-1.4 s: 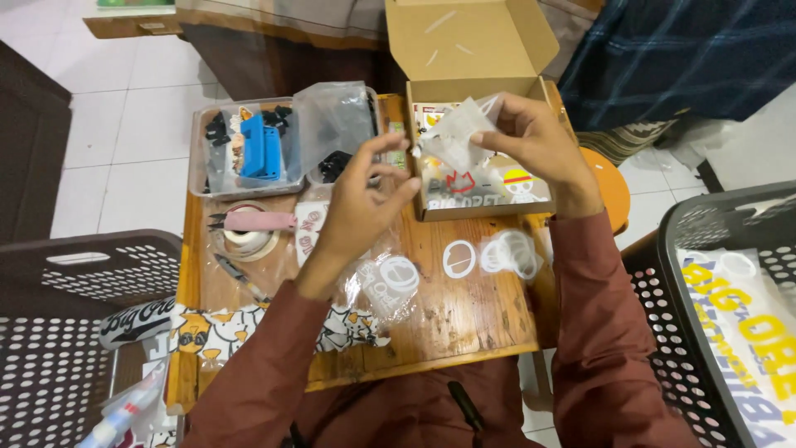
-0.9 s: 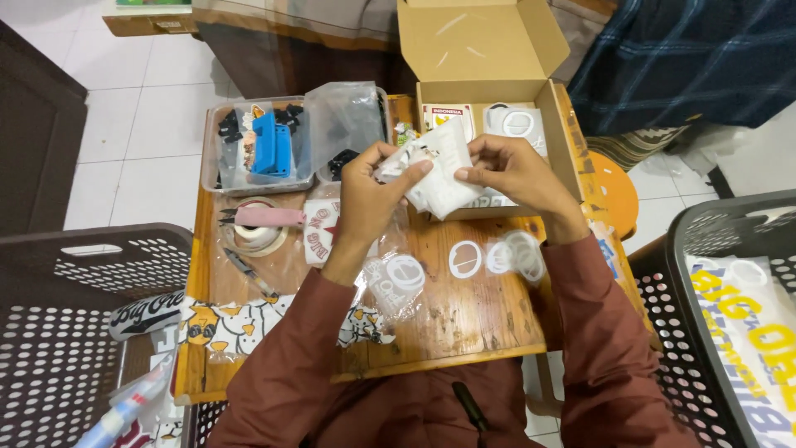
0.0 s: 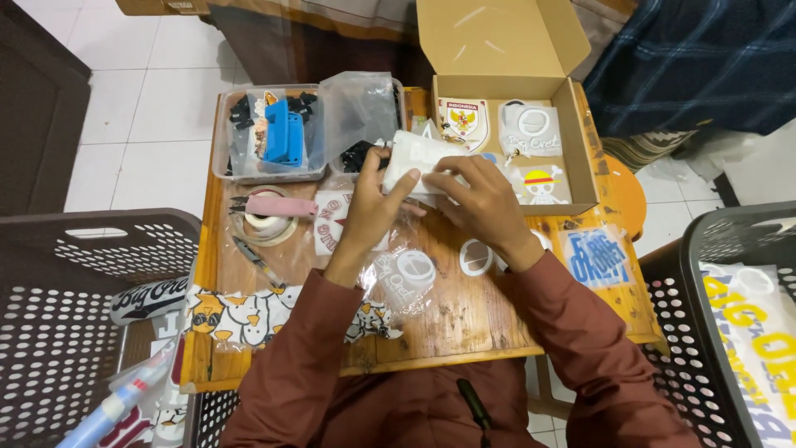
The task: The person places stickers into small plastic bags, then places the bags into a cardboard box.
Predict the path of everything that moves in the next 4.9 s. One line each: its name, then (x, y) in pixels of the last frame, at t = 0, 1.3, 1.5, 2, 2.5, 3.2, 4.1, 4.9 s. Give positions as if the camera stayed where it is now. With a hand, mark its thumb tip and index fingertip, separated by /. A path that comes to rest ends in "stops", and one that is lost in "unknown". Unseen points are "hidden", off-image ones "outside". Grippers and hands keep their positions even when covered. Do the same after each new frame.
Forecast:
white sticker packet: (423, 165) (465, 164) (464, 168) (464, 173) (487, 153) (430, 165) (518, 134) (520, 127)
left hand: (415, 171)/(402, 153) (429, 157)/(423, 152) (424, 160)/(422, 156) (424, 167)/(428, 168) (416, 161)/(406, 158) (408, 155)/(408, 159) (380, 153)/(382, 144) (372, 153)/(386, 153)
right hand: (440, 190)/(427, 178) (487, 166)/(489, 155) (492, 169)/(492, 162) (498, 168)/(497, 162) (530, 149)/(528, 145) (457, 191)/(453, 182) (538, 139)/(540, 118) (519, 124)/(516, 102)

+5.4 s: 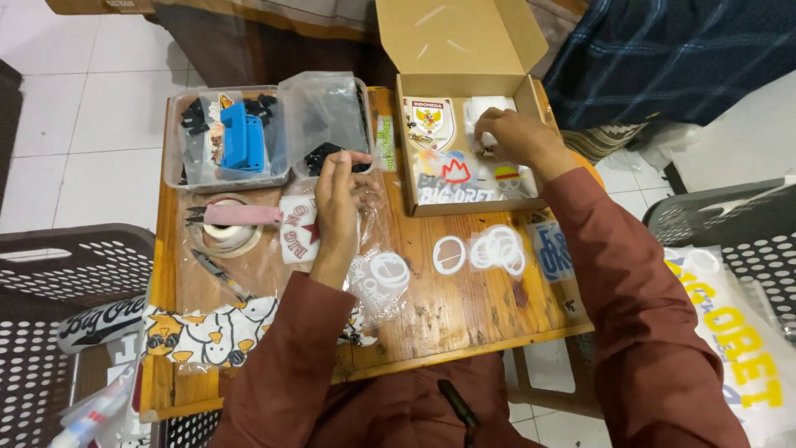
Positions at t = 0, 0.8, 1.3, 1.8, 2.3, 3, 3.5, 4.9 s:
red star sticker: (302, 229) (302, 229) (304, 237) (294, 242) (309, 219) (316, 203) (311, 206) (413, 102)
left hand: (343, 156)/(360, 159) (198, 139)/(237, 149) (261, 167)/(279, 185) (282, 175)/(290, 192) (276, 194)/(281, 198) (328, 187)/(323, 183) (307, 180)/(310, 176) (386, 218)/(393, 217)
right hand: (498, 153)/(478, 143) (351, 228)/(348, 217) (343, 252)/(320, 195) (325, 262)/(322, 252) (335, 186)/(331, 182) (337, 184)/(330, 176) (332, 182)/(329, 178) (434, 116)/(431, 97)

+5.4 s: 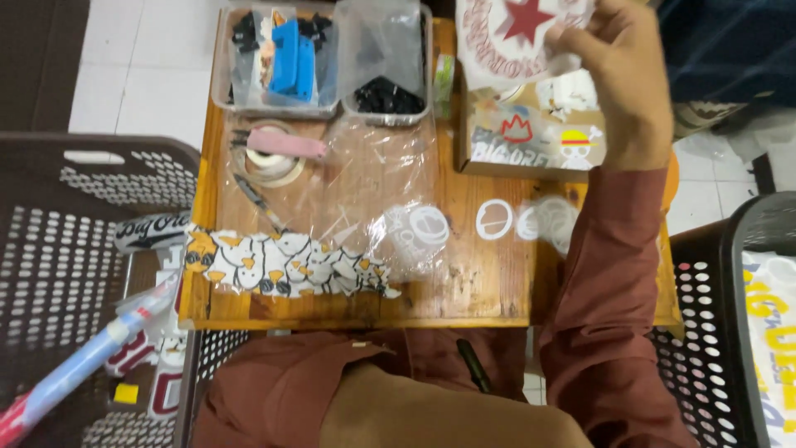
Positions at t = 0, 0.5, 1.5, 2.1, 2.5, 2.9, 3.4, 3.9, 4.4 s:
red star sticker: (525, 25) (573, 15) outside (596, 67) (579, 81) (582, 79) (582, 79) (582, 79) hidden
Indonesia emblem sticker: (505, 68) (505, 68) (505, 68) (505, 68) (505, 68) (504, 65) (533, 37) (643, 21) (592, 73)
right hand: (548, 38)/(555, 18) (598, 31)/(609, 17) (708, 18)/outside (618, 46)/(606, 41) (593, 50)/(592, 28) (488, 79)/(485, 68) (531, 21)/(529, 26) outside (571, 113)/(564, 89)

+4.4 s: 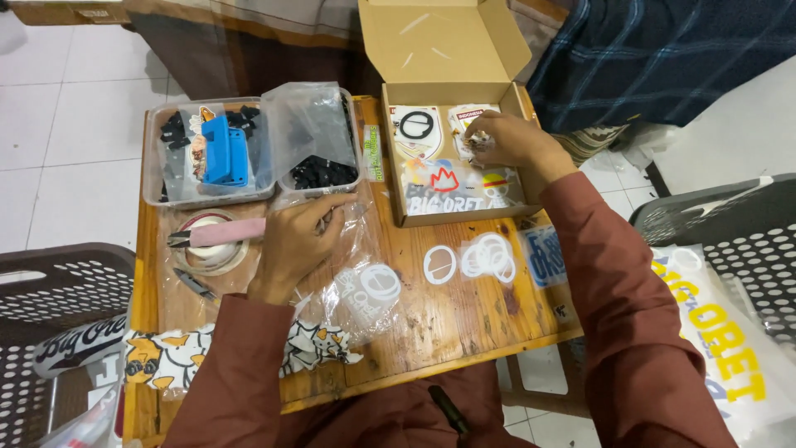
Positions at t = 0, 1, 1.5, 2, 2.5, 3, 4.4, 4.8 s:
Indonesia emblem sticker: (474, 128) (456, 134) stops
black ring logo sticker: (415, 124) (410, 127) (407, 125) (408, 114) (407, 118) (351, 193) (358, 197) (359, 185)
left hand: (339, 211)/(353, 201) (337, 209)/(352, 199) (337, 210)/(351, 201) (338, 209)/(353, 197) (359, 182)/(363, 161) (344, 183)/(346, 167) (325, 169)/(333, 157) (350, 183)/(351, 175)
right hand: (476, 157)/(467, 138) (407, 145)/(399, 126) (403, 142)/(397, 127) (419, 100)/(416, 105) (424, 98)/(425, 97) (358, 172)/(356, 167) (365, 178)/(362, 174) (372, 179)/(362, 163)

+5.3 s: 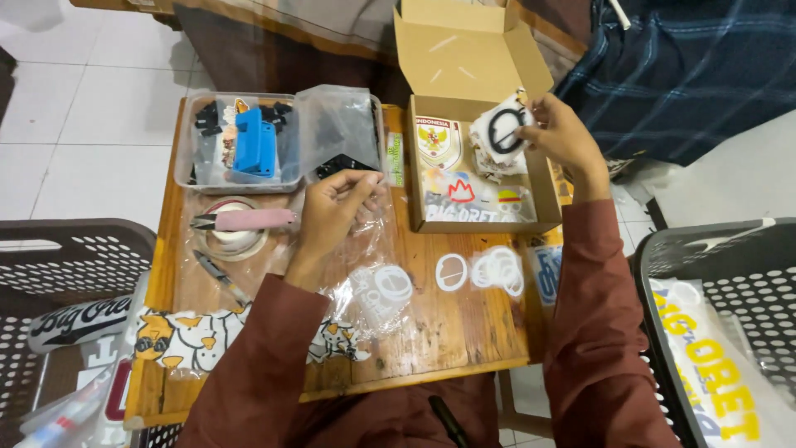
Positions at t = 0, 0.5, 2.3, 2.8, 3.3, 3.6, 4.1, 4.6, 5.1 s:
left hand: (373, 178)/(379, 174) (375, 181)/(381, 180) (375, 181)/(383, 180) (374, 180)/(379, 180) (375, 179)/(379, 178) (370, 176)/(375, 174) (369, 278)/(368, 257) (367, 312)/(361, 270) (369, 311)/(368, 280)
right hand: (515, 134)/(521, 109) (515, 135)/(514, 118) (466, 215)/(459, 202) unknown

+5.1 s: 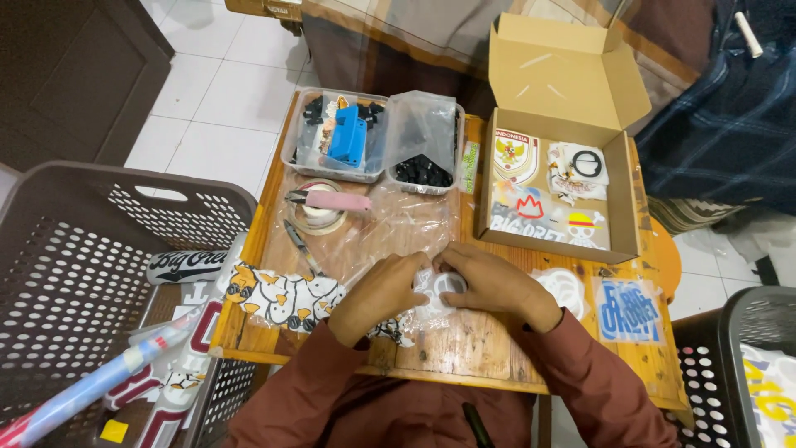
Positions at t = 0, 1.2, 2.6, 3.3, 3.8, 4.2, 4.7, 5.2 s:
white ring logo sticker with lettering: (440, 287) (453, 217) (459, 215) (457, 217) (452, 221) stops
left hand: (422, 304)/(426, 276) (438, 217)/(434, 215) (438, 221)/(438, 223) (437, 223)/(437, 225) (436, 221)/(437, 215) stops
right hand: (441, 301)/(442, 273) (461, 224)/(468, 203) (472, 218)/(480, 195) (470, 220)/(476, 197) (461, 226)/(467, 202) stops

